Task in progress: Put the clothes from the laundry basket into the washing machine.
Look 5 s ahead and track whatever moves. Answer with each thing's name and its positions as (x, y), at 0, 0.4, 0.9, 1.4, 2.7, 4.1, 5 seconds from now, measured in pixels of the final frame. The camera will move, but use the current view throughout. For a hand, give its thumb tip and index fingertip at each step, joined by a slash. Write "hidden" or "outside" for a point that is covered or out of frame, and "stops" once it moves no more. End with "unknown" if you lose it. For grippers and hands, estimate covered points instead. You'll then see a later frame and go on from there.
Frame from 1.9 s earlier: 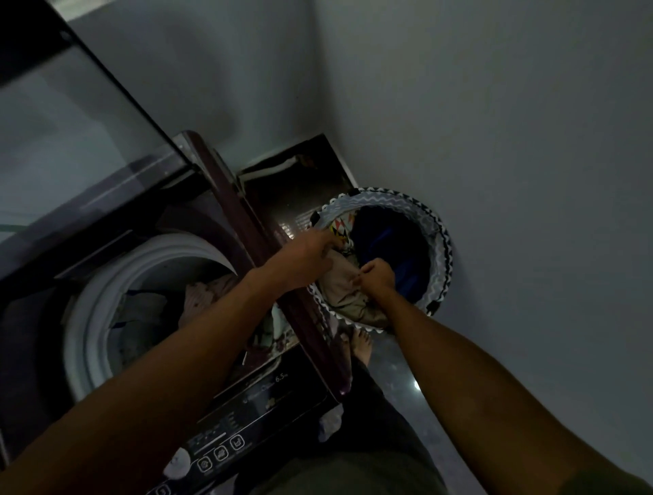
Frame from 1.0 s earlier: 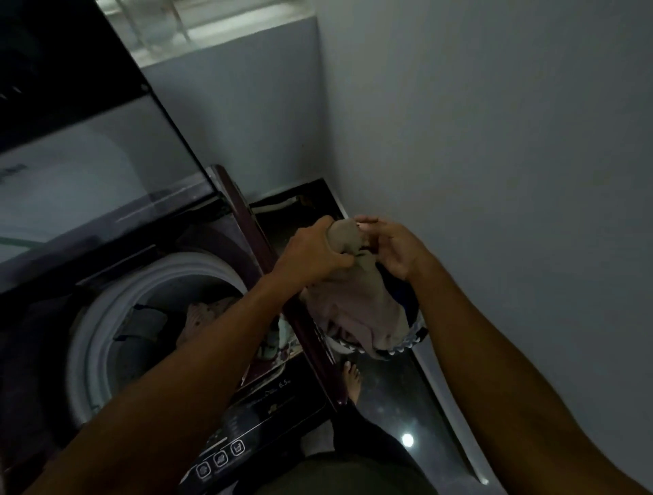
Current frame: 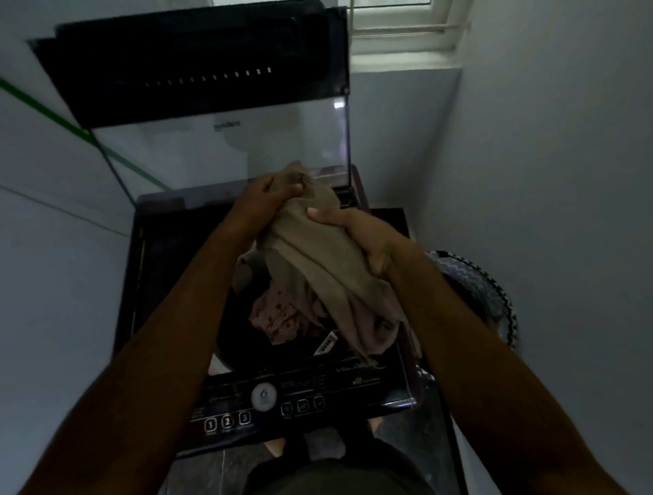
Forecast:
beige cloth: (326, 265) (342, 293) (379, 282) (370, 294) (317, 281) (391, 308) (390, 267)
left hand: (303, 182)/(294, 180) (271, 250)/(273, 242) (306, 260)/(313, 255) (385, 253)/(379, 239) (332, 269)/(323, 222) (413, 293)/(409, 248) (411, 273)/(392, 225)
right hand: (307, 214)/(306, 232) (264, 260)/(290, 261) (304, 269)/(294, 271) (375, 253)/(383, 245) (309, 241)/(315, 228) (396, 258)/(404, 241) (412, 255)/(411, 249)

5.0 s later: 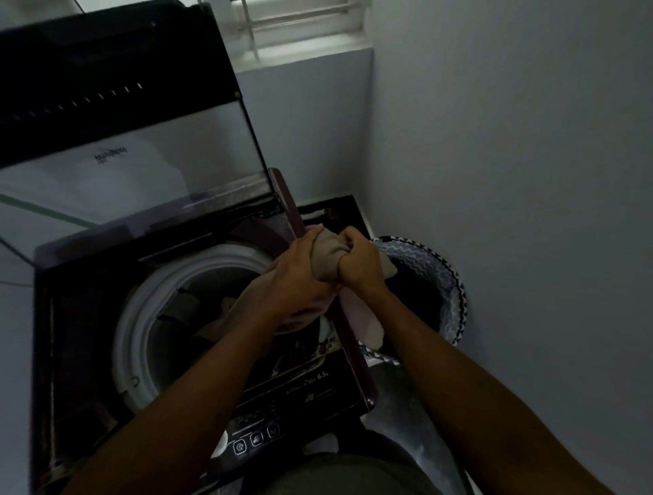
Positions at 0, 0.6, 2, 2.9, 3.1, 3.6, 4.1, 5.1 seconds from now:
beige cloth: (326, 270) (292, 261) (220, 335) (195, 333) stops
dark blue cloth: (416, 296) (416, 296) (416, 296) (416, 296) (416, 296) (416, 296) (404, 303) (420, 269)
left hand: (343, 275)/(318, 228) (222, 292)/(203, 256) (206, 339)/(205, 324) (284, 279)/(294, 262) (326, 272)/(337, 256) (391, 294)/(392, 283) (394, 295)/(394, 286) (421, 248)/(425, 249)
right hand: (344, 254)/(341, 249) (224, 271)/(226, 252) (194, 340)/(217, 316) (306, 262)/(306, 260) (357, 271)/(354, 277) (403, 306)/(408, 311) (400, 328)/(403, 330) (438, 265)/(437, 255)

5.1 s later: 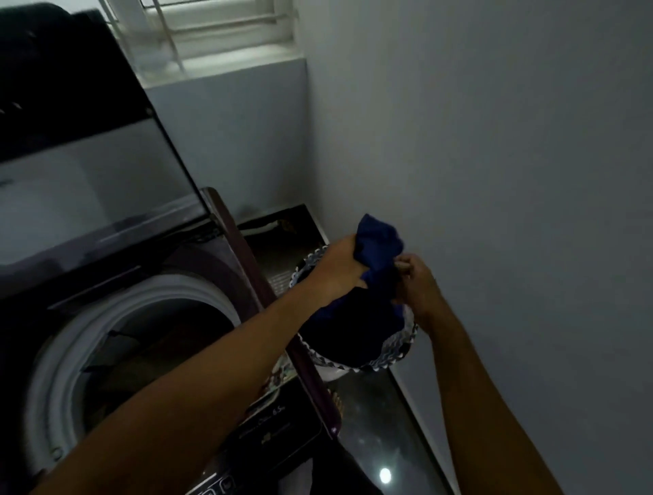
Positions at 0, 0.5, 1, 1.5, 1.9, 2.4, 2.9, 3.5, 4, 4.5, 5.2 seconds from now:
dark blue cloth: (369, 281) (366, 287) (349, 268) (337, 276) (200, 303) (225, 312) (258, 312) (256, 300) (254, 299) (220, 307) (117, 379)
left hand: (366, 261)/(371, 261) (363, 305)/(362, 242) (357, 246)/(340, 215) (303, 250)/(301, 226) (162, 302)/(140, 278) (138, 380)/(118, 354) (227, 327)/(227, 294) (312, 332)/(303, 279) (303, 327)/(284, 261) (227, 354)/(198, 278) (113, 408)/(102, 364)
right hand: (387, 274)/(384, 265) (389, 273)/(385, 275) (371, 295)/(367, 261) (375, 251)/(365, 250) (211, 277)/(210, 276) (138, 362)/(146, 336) (227, 299)/(221, 294) (304, 288)/(310, 303) (303, 275)/(291, 282) (219, 283)/(214, 282) (116, 382)/(121, 367)

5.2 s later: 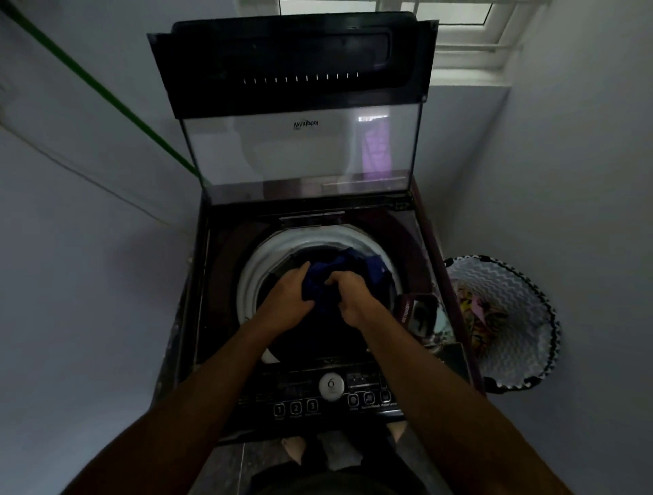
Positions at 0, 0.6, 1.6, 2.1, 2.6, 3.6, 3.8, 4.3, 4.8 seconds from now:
dark blue cloth: (332, 281) (320, 286) (322, 293) (321, 297) (321, 302) (305, 288) stops
colorful floral cloth: (477, 318) (477, 318) (477, 318) (477, 318) (477, 318) (477, 318) (477, 318) (477, 318) (441, 324)
left hand: (317, 301)/(316, 268) (314, 300)/(312, 306) (308, 314)/(308, 295) (306, 311)/(298, 317) (297, 298)/(297, 288) (468, 264)/(475, 262) (482, 282)/(487, 284) (494, 277)/(488, 284) (475, 282)/(471, 284)
right hand: (327, 283)/(324, 277) (319, 299)/(319, 303) (310, 318)/(319, 302) (313, 312)/(318, 307) (315, 292)/(316, 286) (468, 266)/(467, 269) (488, 299)/(488, 308) (457, 300)/(456, 300) (463, 283)/(459, 284)

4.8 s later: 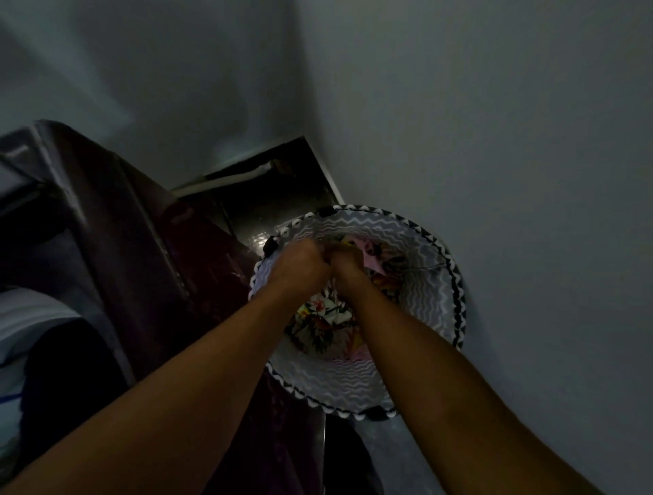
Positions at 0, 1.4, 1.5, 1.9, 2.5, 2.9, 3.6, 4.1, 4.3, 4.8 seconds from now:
colorful floral cloth: (326, 306) (244, 198) (191, 189) (70, 311) (55, 361) (89, 359) (85, 362) (40, 384) outside outside
left hand: (322, 259)/(322, 260) (226, 373)/(155, 247) (154, 370)/(78, 259) outside outside outside (167, 364)/(132, 295) (142, 391)/(78, 285) (67, 432)/outside outside

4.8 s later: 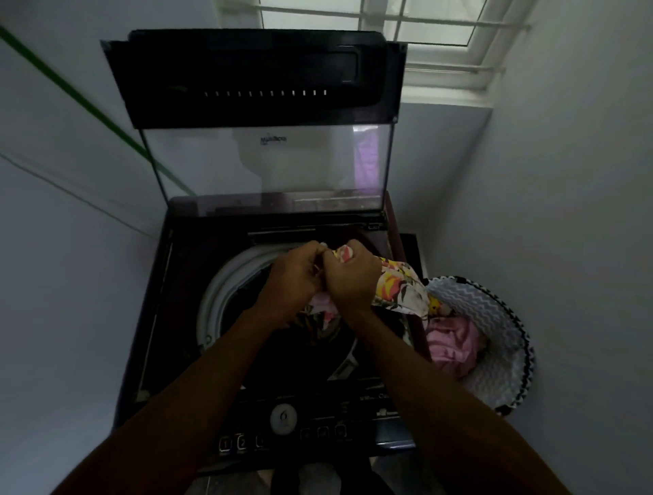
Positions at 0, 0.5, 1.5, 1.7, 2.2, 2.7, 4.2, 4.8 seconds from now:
colorful floral cloth: (362, 288) (335, 299) (341, 297) (344, 298) (362, 296) (378, 270) (372, 276) (377, 269)
left hand: (335, 274)/(331, 264) (272, 314)/(274, 311) (407, 305)/(420, 281) (411, 309)/(421, 278) (414, 279)/(429, 246) (308, 257)/(307, 261) (414, 298)/(421, 250) (316, 264)/(315, 242)
right hand: (328, 248)/(341, 264) (269, 291)/(283, 291) (406, 276)/(410, 283) (409, 278)/(408, 294) (426, 253)/(430, 262) (309, 248)/(321, 251) (427, 278)/(437, 283) (320, 262)/(327, 262)

